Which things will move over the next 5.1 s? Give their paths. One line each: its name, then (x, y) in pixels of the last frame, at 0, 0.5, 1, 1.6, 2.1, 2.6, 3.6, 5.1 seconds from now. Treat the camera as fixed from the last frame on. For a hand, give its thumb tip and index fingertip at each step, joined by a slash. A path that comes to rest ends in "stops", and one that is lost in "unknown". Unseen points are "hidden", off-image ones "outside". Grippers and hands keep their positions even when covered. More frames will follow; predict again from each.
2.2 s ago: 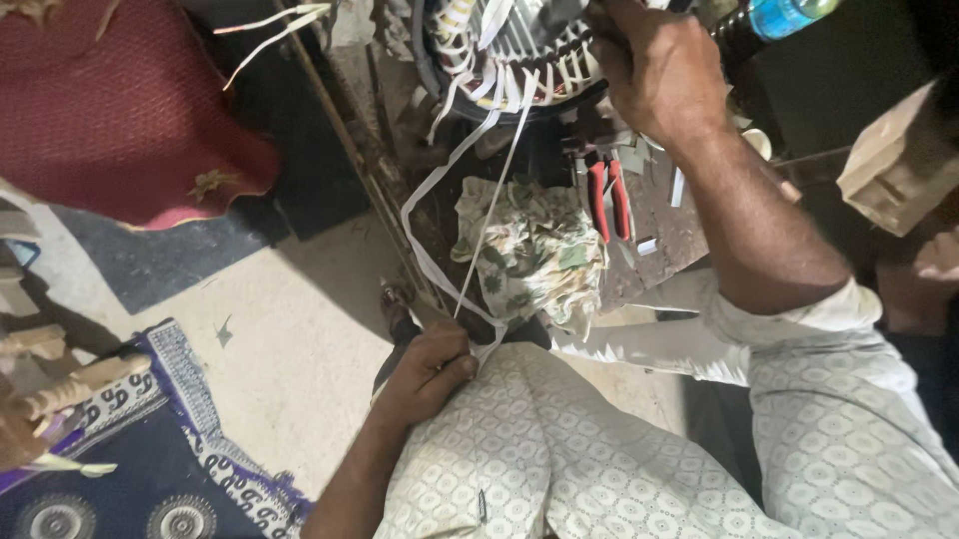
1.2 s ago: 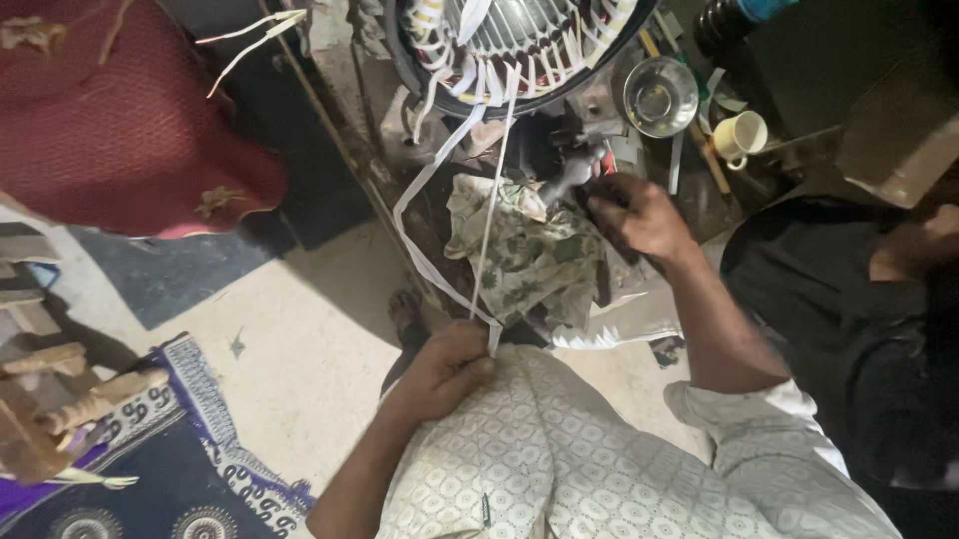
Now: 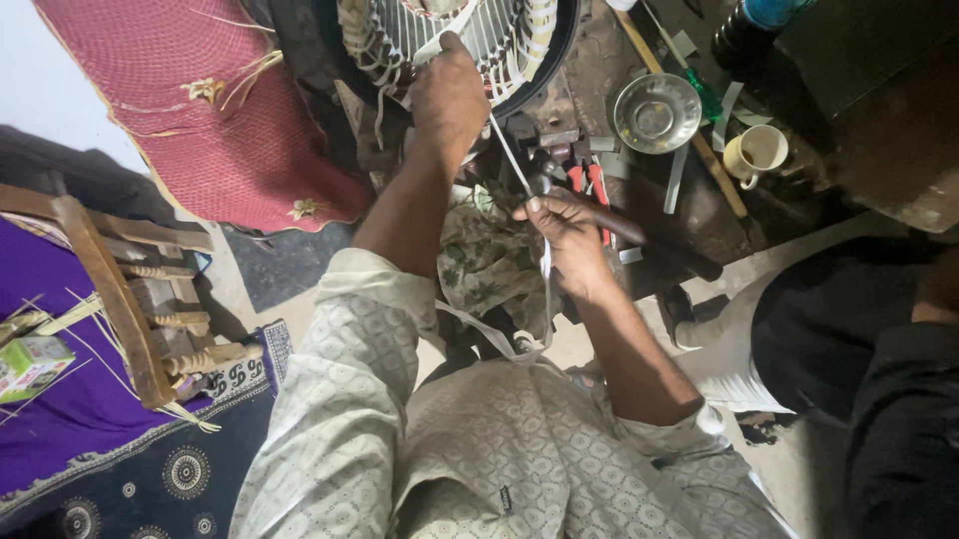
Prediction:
ball-peen hammer with dark handle: (622, 228) (622, 228) (622, 228) (622, 228) (622, 228) (622, 228) (635, 230) (636, 107)
white binding tape: (536, 217) (530, 228) (492, 172) (479, 158) (463, 153) (446, 290) (442, 248) (482, 183)
left hand: (464, 84)/(450, 46) (470, 142)/(455, 90) (374, 184)/(358, 141) (432, 146)/(410, 141) (447, 195)/(434, 202) (381, 463)/(373, 471) (479, 150)/(483, 161) (510, 220)/(496, 232)
right hand: (532, 204)/(521, 219) (521, 200)/(508, 210) (522, 196)/(510, 210) (482, 221)/(480, 213) (473, 230)/(473, 212) (493, 140)/(479, 155) (604, 228)/(619, 169) (565, 89)/(558, 42)

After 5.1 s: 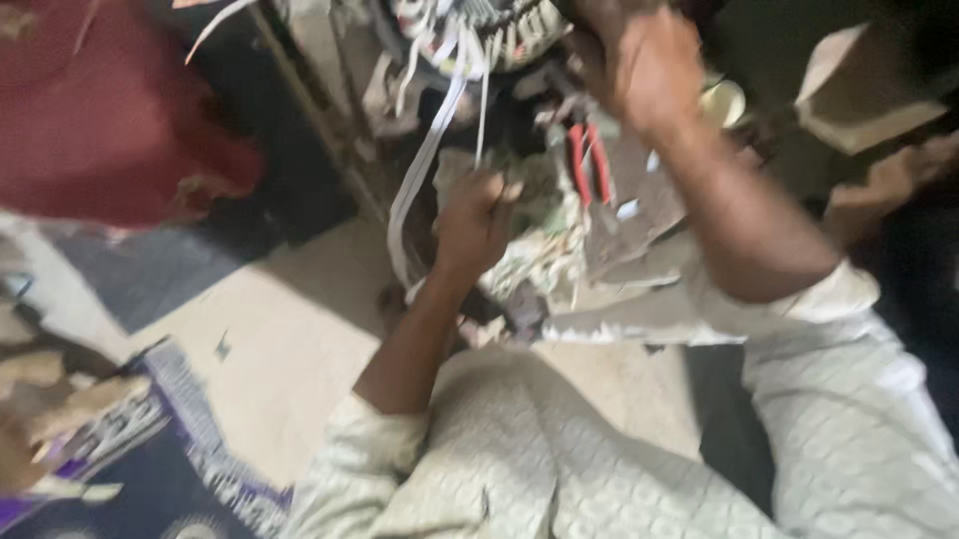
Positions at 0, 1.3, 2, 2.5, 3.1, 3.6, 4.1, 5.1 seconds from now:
ball-peen hammer with dark handle: (659, 67) (668, 60) (614, 106) (637, 79) (619, 165) stops
white binding tape: (479, 150) (476, 139) (478, 147) (473, 146) (489, 143) (455, 127) (444, 119) (453, 116)
left hand: (515, 186)/(498, 200) (505, 194)/(491, 204) (511, 188)/(493, 204) (501, 193)/(487, 206) (535, 219)/(526, 214) (420, 50)/(414, 31) outside (428, 76)/(438, 18)
right hand: (566, 48)/outside (566, 42)/outside (579, 109)/(580, 58) (587, 103)/(590, 78) (507, 147)/(504, 138) (454, 127)/(458, 151) (445, 126)/(448, 152) (449, 127)/(449, 152)

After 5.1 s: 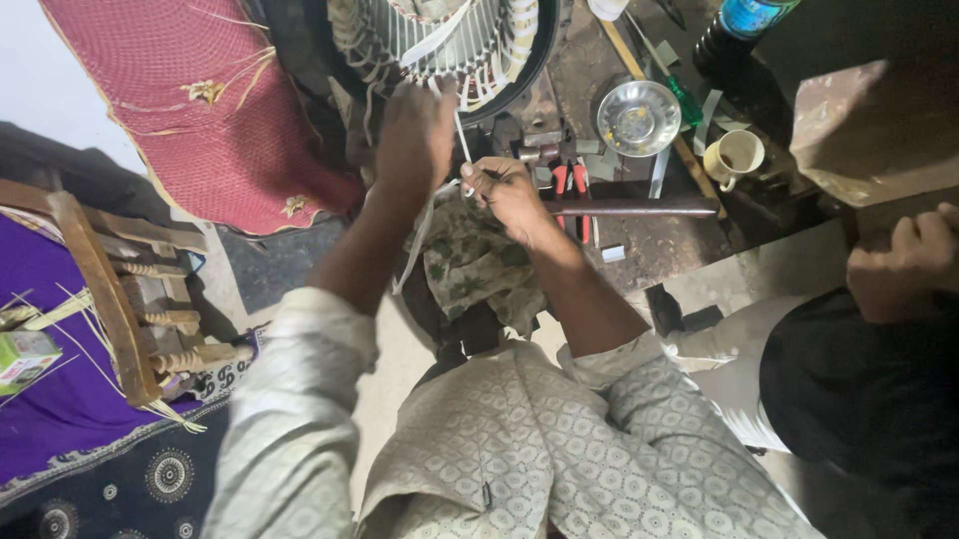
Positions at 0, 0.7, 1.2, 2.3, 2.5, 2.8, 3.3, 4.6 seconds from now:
white binding tape: (466, 154) (322, 205) (442, 137) (418, 146) (418, 173) (407, 176) (412, 192) (440, 192)
left hand: (446, 120)/(446, 71) (174, 358)/(177, 310) (410, 143)/(399, 140) (420, 234)/(411, 229) (434, 269)/(417, 264) (428, 273)/(413, 269) (424, 313)/(416, 305) (469, 295)/(460, 293)
right hand: (463, 164)/(466, 187) (457, 157)/(459, 174) (436, 158)/(442, 161) (480, 159)/(483, 149) (475, 155)/(475, 145) (485, 138)/(489, 103) (487, 141)/(495, 110) (504, 92)/(503, 66)

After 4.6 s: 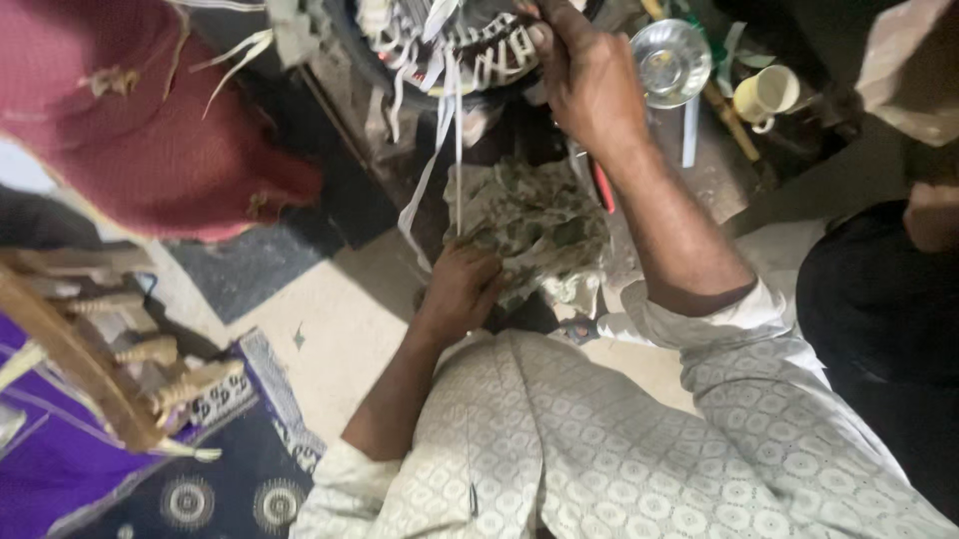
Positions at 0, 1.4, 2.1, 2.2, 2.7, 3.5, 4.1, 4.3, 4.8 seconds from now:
white binding tape: (456, 172) (463, 192) (459, 195) (462, 190) (480, 178) (307, 210) (462, 117) (451, 114) (444, 166)
left hand: (506, 277)/(496, 276) (414, 69)/(411, 59) (425, 124)/(418, 91) (417, 167)/(420, 118) (439, 96)/(426, 94) (108, 428)/(111, 430) (430, 99)/(400, 87) (417, 93)/(397, 95) (453, 237)/(428, 245)
right hand: (522, 52)/(516, 21) (435, 137)/(436, 160) (429, 142)/(429, 160) (431, 146)/(438, 165) (456, 131)/(459, 142) (457, 132)/(464, 142) (451, 160)/(458, 149) (442, 166)/(452, 157) (433, 144)/(437, 130)

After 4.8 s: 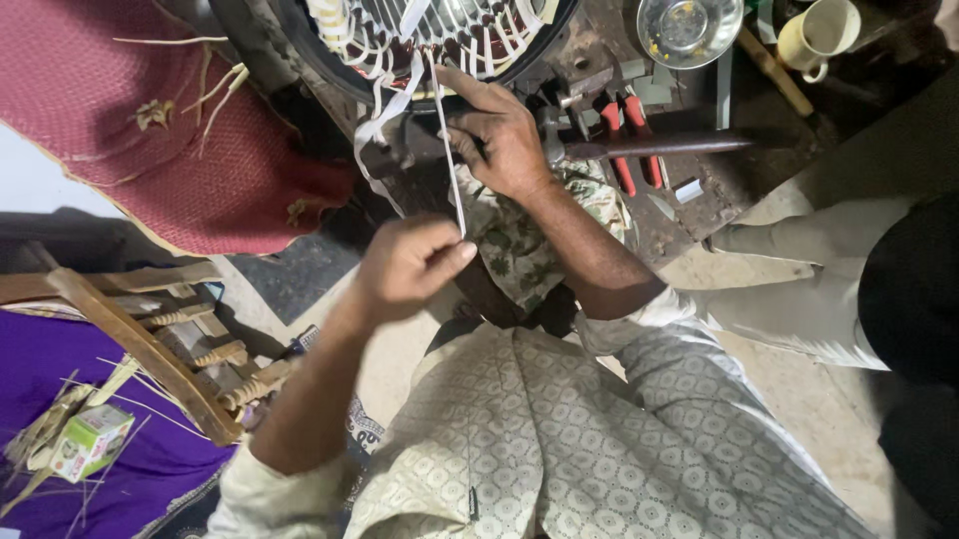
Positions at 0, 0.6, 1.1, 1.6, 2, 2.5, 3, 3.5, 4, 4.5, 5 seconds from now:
ball-peen hammer with dark handle: (641, 145) (641, 145) (641, 145) (660, 142) (613, 69) (570, 42) (554, 68) (620, 149) (624, 201) stops
white binding tape: (450, 165) (428, 129) (418, 141) (436, 142) (450, 145) (460, 159) (465, 158) (452, 153) (446, 152) (469, 155) (461, 153)
round motor stator with windings: (435, 24) (435, 24) (435, 24) (435, 24) outside outside outside (451, 1) (433, 20) stops
left hand: (465, 237)/(442, 246) (439, 180)/(442, 189) (442, 227)/(440, 224) (469, 232)/(462, 237) (479, 249)/(465, 261) (466, 262)/(455, 275) (467, 260)/(461, 265) (457, 257)/(451, 259) (499, 253)/(488, 251) (424, 75)/(417, 48) (399, 148)/(395, 119)
right hand: (445, 138)/(447, 124) (456, 100)/(440, 46) (470, 113)/(457, 77) (612, 164)/(601, 127) (615, 96)/(624, 49) (573, 60)/(569, 19) (541, 44)/(528, 8) (610, 111)/(608, 73) (487, 152)/(490, 146) (458, 121)/(453, 129) (451, 128)/(448, 130)

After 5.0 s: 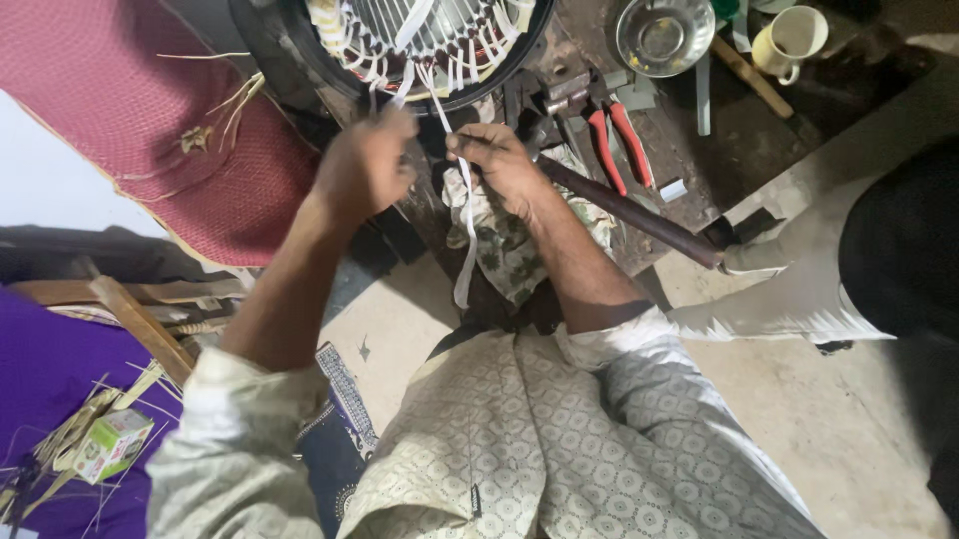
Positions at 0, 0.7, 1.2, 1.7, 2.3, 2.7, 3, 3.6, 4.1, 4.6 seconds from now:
white binding tape: (462, 165) (463, 179) (464, 186) (457, 184) (459, 191) (455, 154) (458, 165) (401, 152) (442, 136) (421, 144)
left hand: (403, 160)/(400, 133) (462, 225)/(457, 220) (412, 75)/(407, 41) (391, 147)/(392, 127) (404, 80)/(385, 32) (376, 171)/(370, 163) (435, 97)/(393, 107) (358, 199)/(354, 193) (408, 128)/(381, 134) (380, 155)/(381, 161)
right hand: (452, 142)/(450, 144) (467, 146)/(464, 153) (457, 147)/(457, 155) (453, 148)/(452, 155) (447, 149)/(449, 157) (447, 150)/(445, 155) (446, 153)/(448, 164) stops

